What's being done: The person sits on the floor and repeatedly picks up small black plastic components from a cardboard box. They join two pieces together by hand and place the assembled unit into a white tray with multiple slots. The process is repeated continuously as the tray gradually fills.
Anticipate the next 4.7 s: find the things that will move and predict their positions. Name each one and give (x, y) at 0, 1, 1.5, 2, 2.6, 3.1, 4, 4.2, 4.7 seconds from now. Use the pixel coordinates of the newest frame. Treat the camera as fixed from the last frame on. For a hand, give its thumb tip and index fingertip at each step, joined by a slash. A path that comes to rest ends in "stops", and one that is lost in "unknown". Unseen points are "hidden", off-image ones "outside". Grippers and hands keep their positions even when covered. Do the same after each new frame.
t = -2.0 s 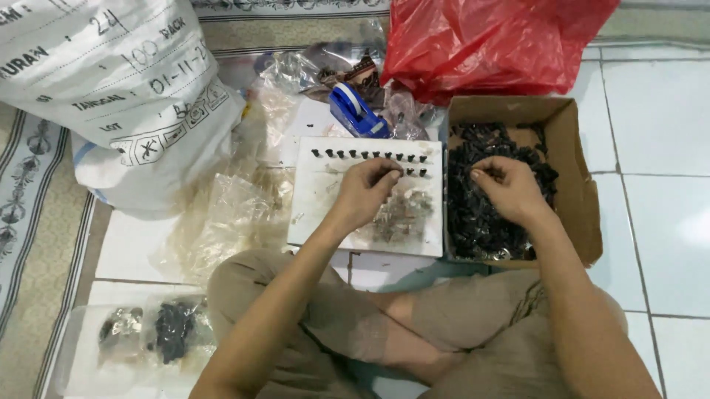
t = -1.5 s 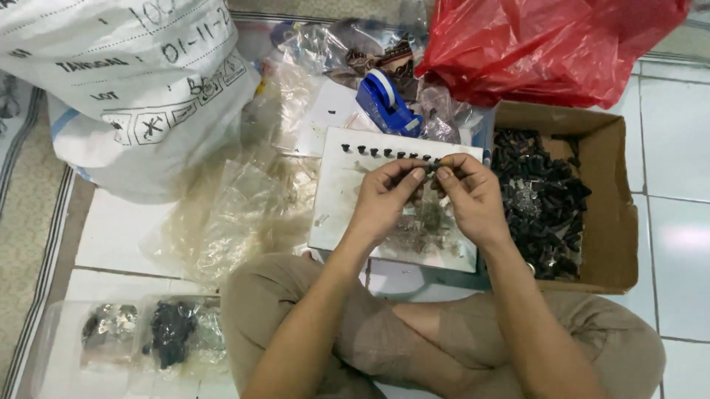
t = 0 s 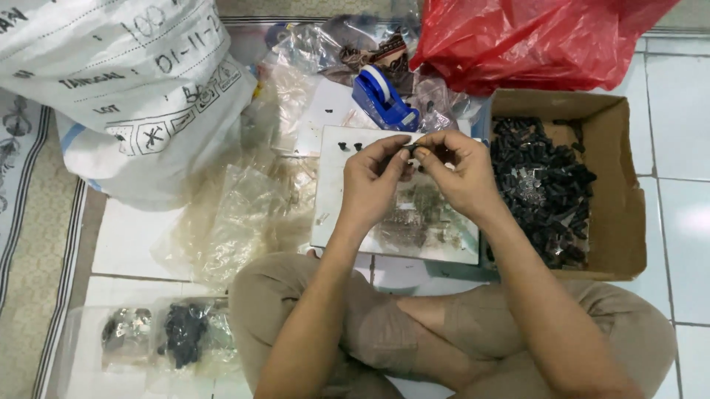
small black plastic piece: (408, 149) (400, 161) (399, 166) stops
small black plastic insert: (414, 149) (403, 162) (403, 166) (401, 172) stops
left hand: (405, 153)/(409, 139) (391, 203)/(389, 172) (393, 206)/(386, 172) (459, 198)/(464, 188) (508, 219)/(510, 221) (521, 202)/(512, 200) (514, 197)/(505, 197) (510, 209)/(503, 207) (512, 219)/(511, 216)
right hand: (415, 152)/(414, 144) (408, 166)/(409, 159) (416, 168)/(414, 155) (543, 191)/(541, 184) (527, 213)/(522, 210) (530, 201)/(525, 206) (555, 195)/(550, 187) (549, 193)/(545, 185) (528, 193)/(528, 190)

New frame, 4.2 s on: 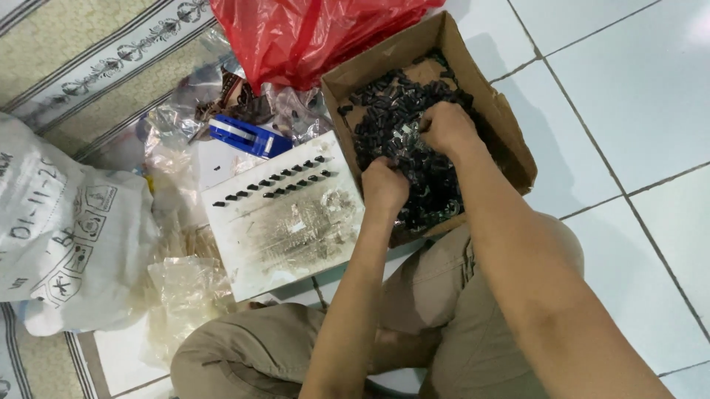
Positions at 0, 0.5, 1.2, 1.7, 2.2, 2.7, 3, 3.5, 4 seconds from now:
left hand: (395, 169)/(395, 167) (395, 179)/(399, 174) (403, 180)/(400, 164) (405, 191)/(403, 166) stops
right hand: (425, 133)/(422, 125) (418, 139)/(417, 135) (416, 129)/(416, 125) (412, 148)/(415, 143) (432, 146)/(427, 140) (430, 141)/(433, 144) (431, 147)/(433, 145) (426, 132)/(429, 123) (436, 144)/(435, 135)

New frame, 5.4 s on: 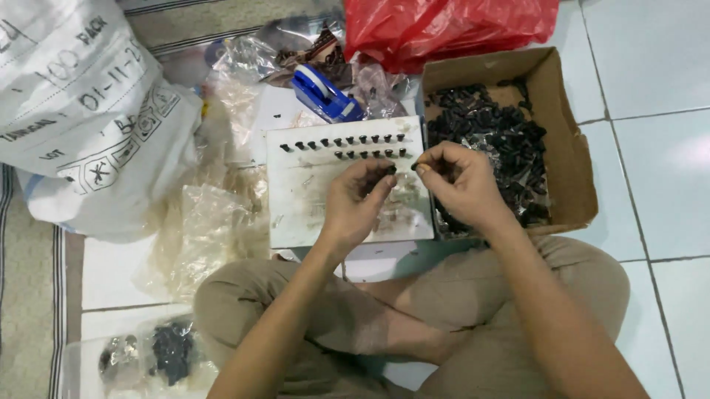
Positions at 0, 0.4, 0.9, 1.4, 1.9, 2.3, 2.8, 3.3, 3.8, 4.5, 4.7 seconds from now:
small black plastic piece: (392, 170) (378, 169) (374, 166) (377, 164) (381, 161) (384, 163) (386, 165) (382, 177) (334, 160) stops
small black plastic insert: (415, 167) (388, 165) (383, 166) (382, 164) (389, 161) (393, 165) (396, 167) (389, 176) (339, 159) stops
left hand: (392, 179)/(393, 163) (373, 174)/(376, 161) (370, 168)/(373, 158) (374, 164)/(378, 155) (380, 164)/(382, 152) (380, 164)/(386, 153) (384, 165)/(390, 154) (380, 180)/(385, 171) (334, 214)/(311, 170) (329, 197)/(316, 165) (328, 196)/(316, 164)
right hand: (421, 171)/(417, 167) (395, 167)/(393, 164) (391, 167)/(388, 165) (391, 164)/(386, 164) (397, 162)/(392, 159) (399, 168)/(393, 167) (399, 171)/(393, 169) (394, 181)/(392, 171) (348, 162)/(343, 154) (341, 159)/(338, 154) (341, 162)/(338, 153)

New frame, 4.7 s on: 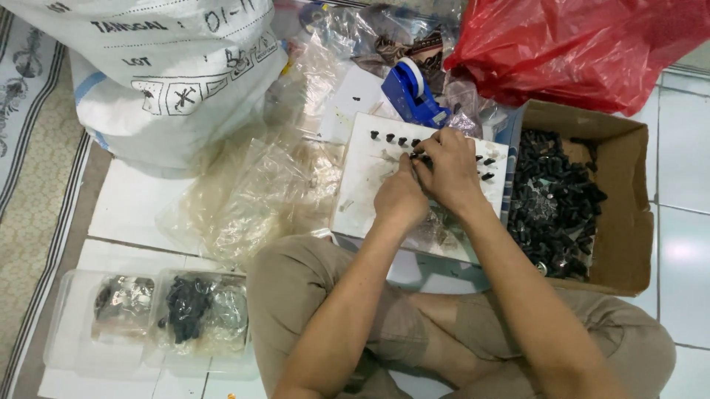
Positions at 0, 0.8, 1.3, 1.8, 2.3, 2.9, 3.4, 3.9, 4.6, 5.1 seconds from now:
small black plastic piece: (414, 156) (430, 162) stops
small black plastic insert: (417, 157) (430, 165) stops
small black plastic piece: hidden hidden hidden hidden hidden (540, 210) (507, 199) (460, 185) (491, 174) (491, 180)
small black plastic insert: hidden hidden hidden hidden hidden hidden hidden (499, 190) (499, 173) (498, 181)
left hand: (414, 194)/(403, 158) (436, 219)/(418, 172) (464, 283)/(482, 271) (524, 240)/(526, 243) (500, 211)/(497, 210) (543, 214)/(539, 208) (543, 217)/(541, 213) (456, 189)/(456, 181) (486, 177)/(486, 170) (488, 180)/(492, 172)
right hand: (418, 163)/(420, 154) (492, 211)/(495, 204) (583, 277)/(584, 269) (586, 241)/(576, 235) (562, 225)/(551, 230) (558, 216)/(551, 210) (565, 218)/(559, 214) (504, 198)/(504, 182) (504, 176)/(506, 170) (501, 187)/(500, 181)

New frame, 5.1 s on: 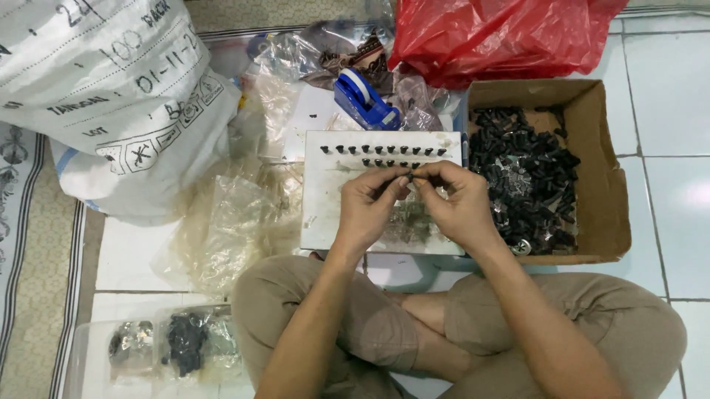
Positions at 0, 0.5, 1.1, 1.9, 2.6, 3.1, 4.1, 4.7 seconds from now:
small black plastic piece: (408, 175) (407, 167) (413, 178) (359, 168) (350, 168) (352, 168) stops
small black plastic insert: (413, 175) (415, 167) (419, 177) (363, 168) (354, 168) (355, 170) stops
left hand: (404, 175)/(408, 167) (398, 171)/(402, 158) (409, 177)/(415, 168) (356, 221)/(336, 181) (358, 206)/(341, 173) (358, 206)/(338, 172) (497, 206)/(503, 200) (497, 194)/(495, 186)
right hand: (418, 180)/(413, 175) (421, 169)/(422, 158) (426, 173)/(419, 174) (362, 170)/(363, 164) (358, 167)/(356, 165) (359, 171)/(358, 160) (530, 209)/(527, 199) (522, 188)/(518, 187)

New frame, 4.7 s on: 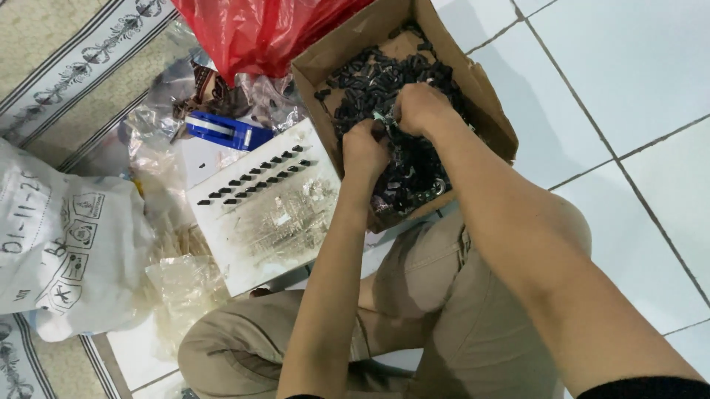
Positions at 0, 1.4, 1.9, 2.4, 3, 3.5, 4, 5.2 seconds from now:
small black plastic piece: hidden (350, 151) (313, 265) (261, 383) (272, 375) (213, 251) (237, 226) (224, 201)
small black plastic insert: hidden (356, 142) (320, 248) (266, 384) (273, 386) (229, 237) (240, 225) (226, 200)
left hand: (384, 139)/(381, 130) (349, 159)/(349, 145) (315, 273)/(309, 260) (259, 391)/(247, 376) (267, 384)/(268, 366) (211, 256)/(211, 243) (232, 225)/(231, 218) (215, 243)/(206, 219)
right hand: (403, 120)/(402, 119) (356, 146)/(358, 140) (328, 249)/(326, 244) (269, 388)/(265, 376) (280, 388)/(280, 386) (229, 239)/(230, 232) (243, 224)/(242, 224) (230, 200)/(225, 196)

